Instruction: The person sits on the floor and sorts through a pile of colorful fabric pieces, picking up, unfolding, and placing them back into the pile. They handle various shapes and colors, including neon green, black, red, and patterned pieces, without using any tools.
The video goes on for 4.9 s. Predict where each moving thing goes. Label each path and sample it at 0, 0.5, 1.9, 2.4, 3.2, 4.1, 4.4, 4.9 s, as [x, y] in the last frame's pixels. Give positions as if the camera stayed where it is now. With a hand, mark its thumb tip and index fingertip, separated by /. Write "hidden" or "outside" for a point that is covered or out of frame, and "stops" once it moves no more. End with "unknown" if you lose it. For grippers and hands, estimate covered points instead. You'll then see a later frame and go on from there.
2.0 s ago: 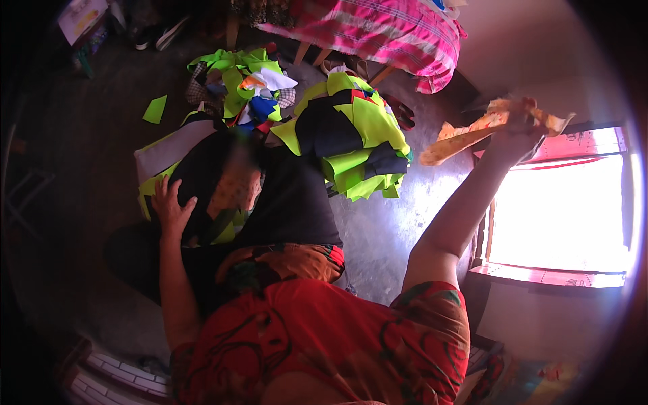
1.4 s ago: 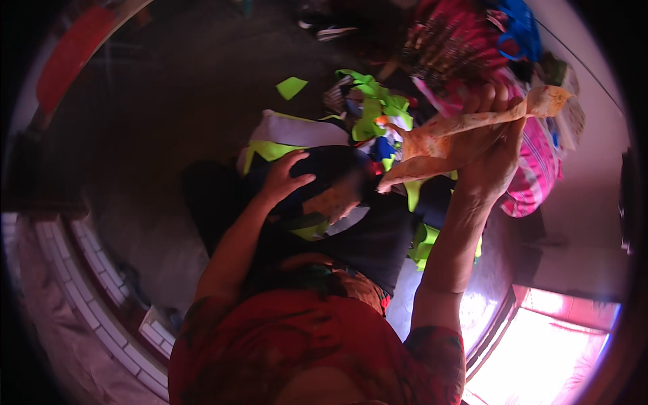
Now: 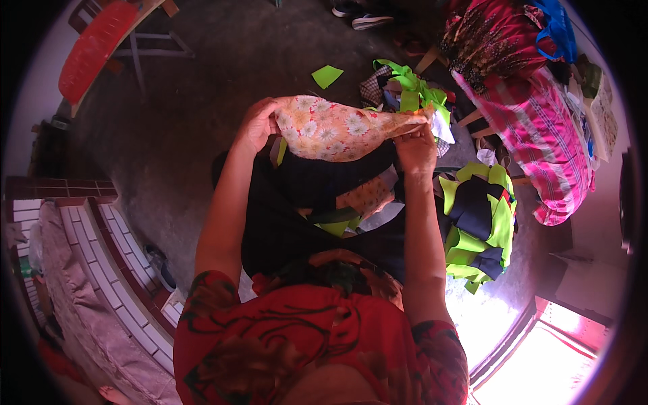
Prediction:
orange floral fabric piece: [334, 130] [337, 153] [338, 131] [334, 130] [333, 132] [326, 132] [325, 126] [319, 127]
left hand: [281, 101]/[291, 102] [295, 131]/[295, 113] [305, 145]/[303, 146] [298, 145]/[297, 146] [301, 158]/[299, 153] [298, 157]/[305, 148] [295, 156]/[306, 144] [291, 154]/[299, 140]
right hand: [426, 127]/[417, 115] [388, 144]/[394, 137] [379, 149]/[380, 134] [374, 149]/[381, 131] [372, 157]/[380, 139] [353, 165]/[360, 137] [361, 168]/[366, 137] [506, 227]/[515, 220]

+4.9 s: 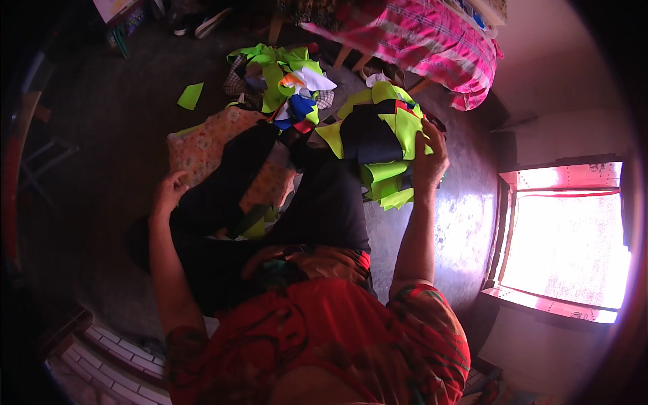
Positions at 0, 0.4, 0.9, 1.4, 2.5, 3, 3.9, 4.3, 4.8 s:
rounded neon green fabric piece: [407, 132] [403, 127] [405, 121] [446, 129] [252, 135] [254, 158] [244, 149] stops
left hand: [186, 188]/[185, 172] [185, 187]/[183, 172] [186, 187]/[183, 173] [186, 187]/[183, 173] [223, 171]/[230, 160] [234, 179]/[229, 158] [234, 184]/[235, 169] [230, 187]/[229, 178] [223, 190]/[226, 184]
right hand: [414, 135]/[420, 123] [403, 133]/[413, 126] [397, 130]/[412, 133] [455, 136]/[448, 134] [293, 112]/[274, 111] [271, 144]/[271, 129] [252, 173]/[246, 153] [248, 172]/[242, 153] [247, 188]/[240, 172]

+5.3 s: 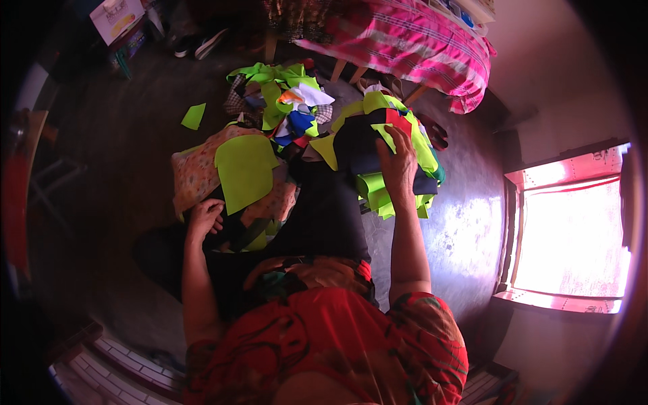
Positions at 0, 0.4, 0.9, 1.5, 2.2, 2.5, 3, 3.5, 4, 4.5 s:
rounded dark navy fabric piece: [358, 145] [358, 147] [365, 152] [352, 187] [357, 197] stops
large curved neon green fabric piece: [325, 149] [325, 149] [325, 149] [325, 149] [360, 146] [351, 147] [341, 161] [329, 178] [232, 205] [176, 174]
left hand: [221, 206]/[223, 205] [222, 207]/[223, 204] [222, 207]/[223, 205] [223, 207]/[224, 204] [224, 207]/[224, 204] [222, 208]/[222, 205] [334, 179]/[338, 183] [329, 183]/[329, 182] [208, 208]/[211, 192] [145, 186]/[149, 165]
right hand: [378, 143]/[387, 129] [375, 155]/[387, 144] [384, 163]/[394, 159] [372, 189]/[373, 178] [381, 136]/[386, 126] [376, 149]/[382, 141] [349, 191]/[355, 185] [368, 141]/[369, 124] [371, 139]/[372, 122] [370, 136]/[372, 120]

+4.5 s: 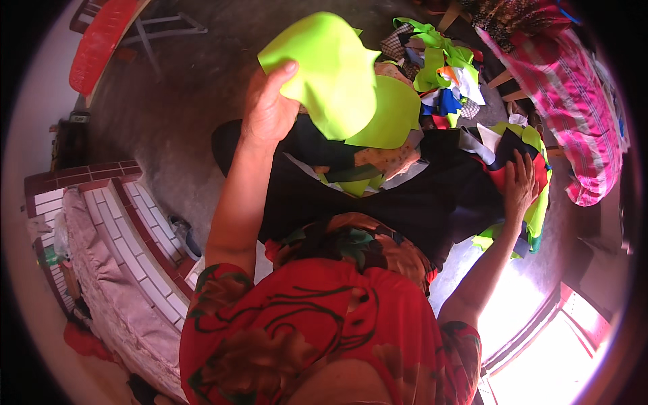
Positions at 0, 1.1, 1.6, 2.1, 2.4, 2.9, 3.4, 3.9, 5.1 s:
large curved neon green fabric piece: [329, 73] [332, 129] [352, 127] stops
red fabric piece: [537, 172] [537, 172] [537, 172] [537, 172] [537, 172] [525, 180] [525, 198] [513, 215] [484, 208]
long dark navy fabric piece: [509, 146] [509, 146] [509, 146] [509, 146] [509, 146] [509, 146] [509, 146] [509, 146] [514, 167]
left hand: [290, 64]/[304, 47] [308, 138]/[297, 110] [315, 156]/[313, 122] [318, 135]/[310, 113] [317, 132]/[312, 113] stops
right hand: [510, 164]/[518, 151] [507, 165]/[518, 152] [503, 164]/[515, 151] [552, 194]/[557, 186] [550, 208]/[555, 202] [522, 173]/[540, 184] [546, 206]/[546, 207] [514, 235]/[518, 230] [529, 176]/[535, 182]

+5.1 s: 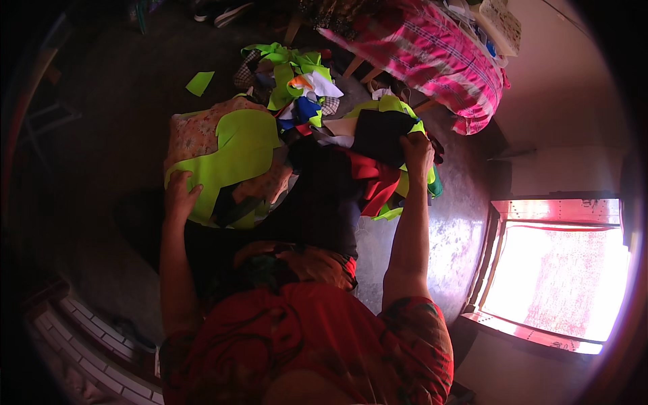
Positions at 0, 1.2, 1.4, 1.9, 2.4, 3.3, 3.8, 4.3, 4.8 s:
long dark navy fabric piece: [382, 137] [350, 166] [334, 177] [210, 167] [212, 96] [243, 174] [238, 178] stops
left hand: [198, 187]/[188, 174] [330, 174]/[328, 184] [319, 208]/[320, 210] [148, 192]/[158, 157] [182, 84]/[190, 66] [213, 201]/[212, 211] [207, 214]/[199, 220] [199, 218]/[191, 220] [199, 224]/[191, 223]
right hand: [401, 136]/[410, 138] [353, 198]/[359, 190] [380, 146]/[386, 126] [377, 140]/[387, 124] stops

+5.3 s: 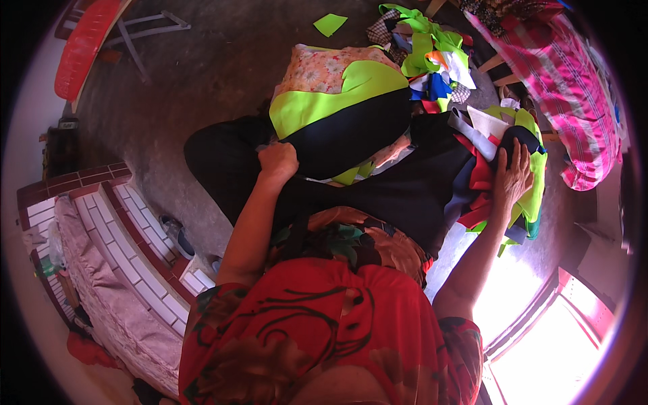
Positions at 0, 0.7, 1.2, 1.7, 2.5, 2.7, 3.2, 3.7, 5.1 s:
long dark navy fabric piece: [347, 132] [349, 130] [376, 120] [393, 112] stops
long neon green fabric piece: [534, 188] [534, 188] [534, 188] [534, 188] [534, 188] [534, 188] [532, 171] [542, 198] [403, 118]
left hand: [295, 163]/[285, 158] [303, 155]/[286, 158] [374, 142]/[378, 112] [374, 149]/[383, 121] [365, 134]/[378, 105] [364, 126]/[374, 104] [362, 129]/[370, 114] [363, 127]/[370, 113] [366, 119]/[376, 109]

